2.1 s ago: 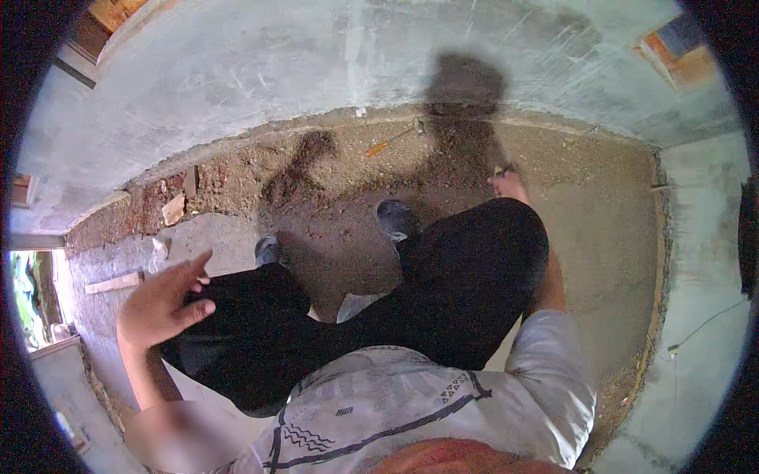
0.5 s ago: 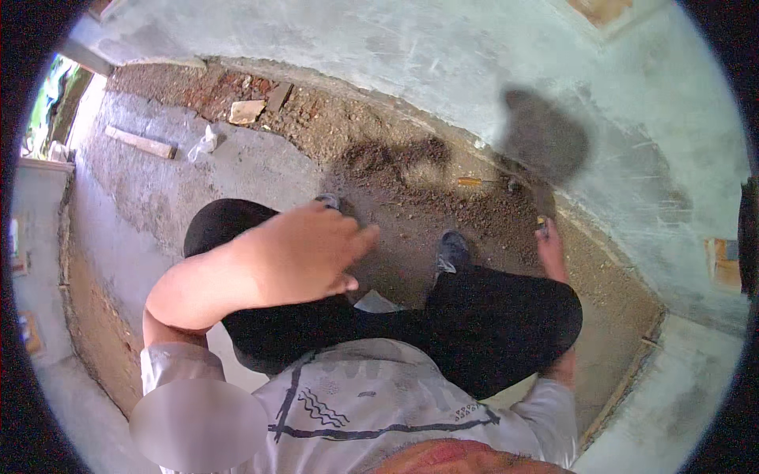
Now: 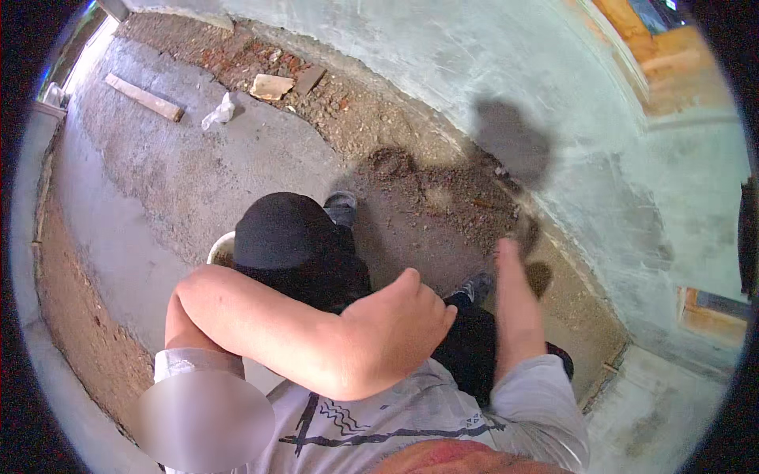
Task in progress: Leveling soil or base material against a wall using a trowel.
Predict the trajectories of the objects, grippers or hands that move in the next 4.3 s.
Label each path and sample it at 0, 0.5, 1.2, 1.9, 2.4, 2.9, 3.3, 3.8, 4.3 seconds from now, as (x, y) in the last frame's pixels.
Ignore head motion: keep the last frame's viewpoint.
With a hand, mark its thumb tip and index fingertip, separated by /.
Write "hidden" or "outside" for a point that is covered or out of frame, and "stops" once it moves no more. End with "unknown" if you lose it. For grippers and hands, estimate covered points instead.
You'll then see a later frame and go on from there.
trowel with yellow-black handle: (518, 229) (417, 176) (413, 136) (416, 153) (449, 200) (428, 213) (419, 226) stops
small hammer with orange handle: (486, 210) (486, 210) (486, 210) (486, 210) (486, 210) (486, 210) (486, 210) (509, 208) (466, 214)
left hand: (417, 338)/(442, 308) (411, 324)/(424, 297) (414, 323)/(433, 294) (424, 320)/(427, 292) (409, 309)/(434, 271) (428, 299)/(442, 260) (428, 279)/(430, 246) (436, 262)/(437, 228) (429, 268)/(420, 239)
right hand: (500, 241)/(498, 241) (393, 175)/(404, 177) (382, 145)/(389, 145) (403, 152)/(408, 150) (433, 203)/(439, 207) (422, 222)/(418, 222) (464, 205)/(466, 213) (480, 197)/(482, 208) (490, 216)/(490, 218)

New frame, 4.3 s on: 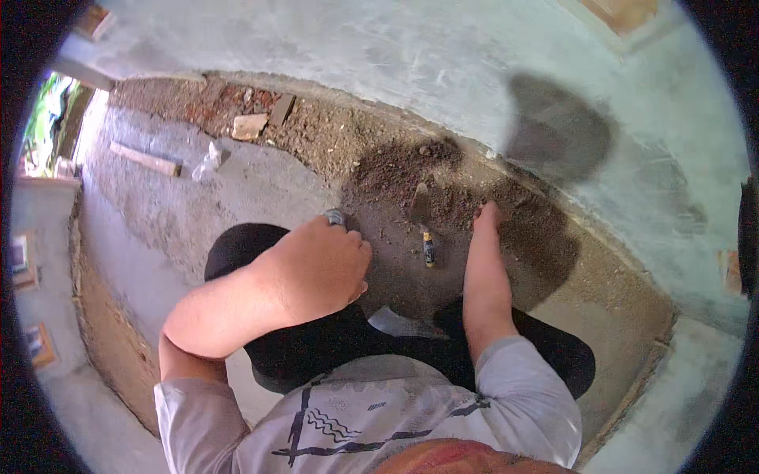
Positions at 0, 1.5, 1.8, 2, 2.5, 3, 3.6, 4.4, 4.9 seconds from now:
trowel with yellow-black handle: (425, 225) (384, 191) (382, 187) (385, 185) (379, 188) (387, 185) (379, 189) stops
small hammer with orange handle: (487, 205) (444, 151) (448, 149) (440, 165) (436, 137) (445, 147) (442, 140) (444, 151) (437, 148)
left hand: (363, 289)/(356, 258) (377, 227)/(380, 210) (375, 224)/(374, 204) stops
right hand: (516, 203)/(517, 206) (453, 177)/(460, 171) (458, 172)/(465, 168) (452, 187)/(458, 180) (454, 168)/(457, 155) (459, 174)/(463, 155) (459, 174)/(459, 154) (460, 181)/(463, 163) (458, 180)/(461, 164)

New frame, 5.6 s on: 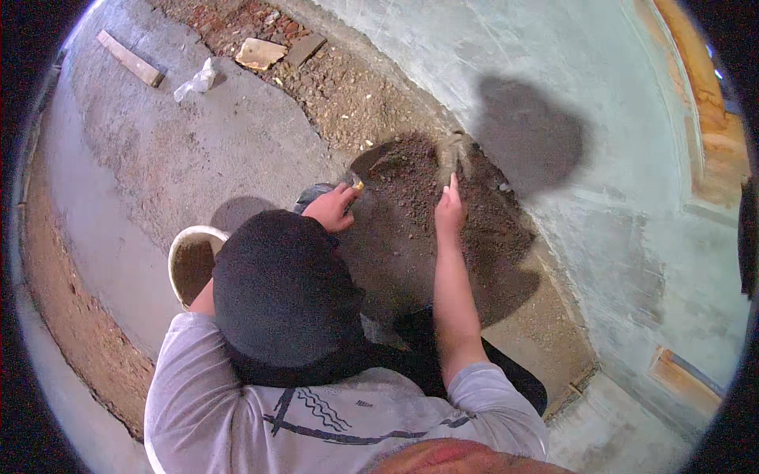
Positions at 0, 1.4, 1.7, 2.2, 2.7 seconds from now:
small hammer with orange handle: (455, 162) (459, 167) (458, 169) (457, 184) (450, 183)
right hand: (444, 191)/(452, 177) (445, 193)/(456, 179) (443, 197)/(454, 183) (447, 203)/(454, 191) (456, 204)/(458, 189)

